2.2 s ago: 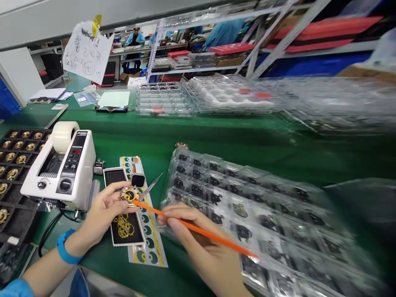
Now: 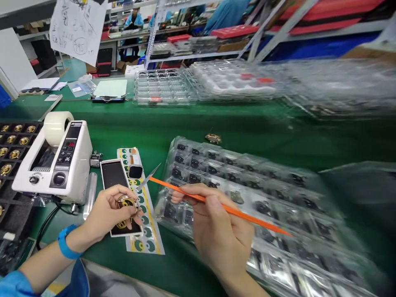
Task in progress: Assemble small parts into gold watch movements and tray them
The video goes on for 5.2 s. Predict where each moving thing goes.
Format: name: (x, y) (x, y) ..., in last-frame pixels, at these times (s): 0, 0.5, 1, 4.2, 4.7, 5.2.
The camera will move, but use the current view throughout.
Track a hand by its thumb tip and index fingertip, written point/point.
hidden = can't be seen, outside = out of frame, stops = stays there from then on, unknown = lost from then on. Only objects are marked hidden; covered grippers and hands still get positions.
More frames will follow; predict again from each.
orange plastic stick: (220, 206) hidden hidden hidden (184, 226) (182, 195)
gold watch case: (127, 205) (130, 208) (132, 205) hidden (143, 215) (138, 193)
small dark watch module: hidden hidden hidden hidden (146, 214) (154, 192)
left hand: (148, 210)/(135, 200) (140, 212)/(135, 205) (143, 203)/(139, 194) unknown

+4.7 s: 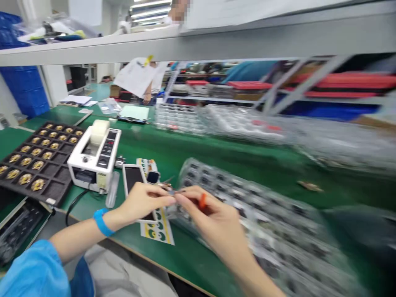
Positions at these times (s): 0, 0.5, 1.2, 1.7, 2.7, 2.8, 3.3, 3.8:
orange plastic stick: (202, 200) (201, 187) (196, 192) (187, 194) (194, 204) (194, 205) (188, 205) (185, 205)
gold watch case: (168, 196) (164, 182) (170, 188) (169, 189) (165, 188) (168, 188) (164, 191) (161, 190)
small dark watch module: (173, 193) (178, 184) (171, 189) (168, 190) hidden hidden hidden hidden
left hand: (182, 203)/(174, 201) (167, 184)/(168, 175) (172, 192)/(178, 182) (174, 194)/(177, 184) (174, 189)/(159, 188) (178, 186)/(163, 188) (173, 194)/(169, 188) (168, 195)/(164, 190)
right hand: (178, 195)/(179, 205) (182, 181)/(180, 192) (177, 187)/(175, 196) (175, 190)/(173, 194) unknown

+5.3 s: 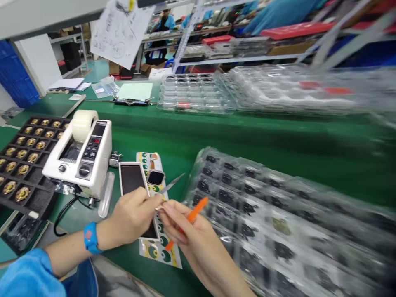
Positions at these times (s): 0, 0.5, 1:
orange plastic stick: (187, 223) (206, 231) (229, 242)
gold watch case: (160, 203) (167, 211) (175, 220)
left hand: (154, 203)/(169, 201) (57, 191)/(78, 198) (86, 191)/(88, 206)

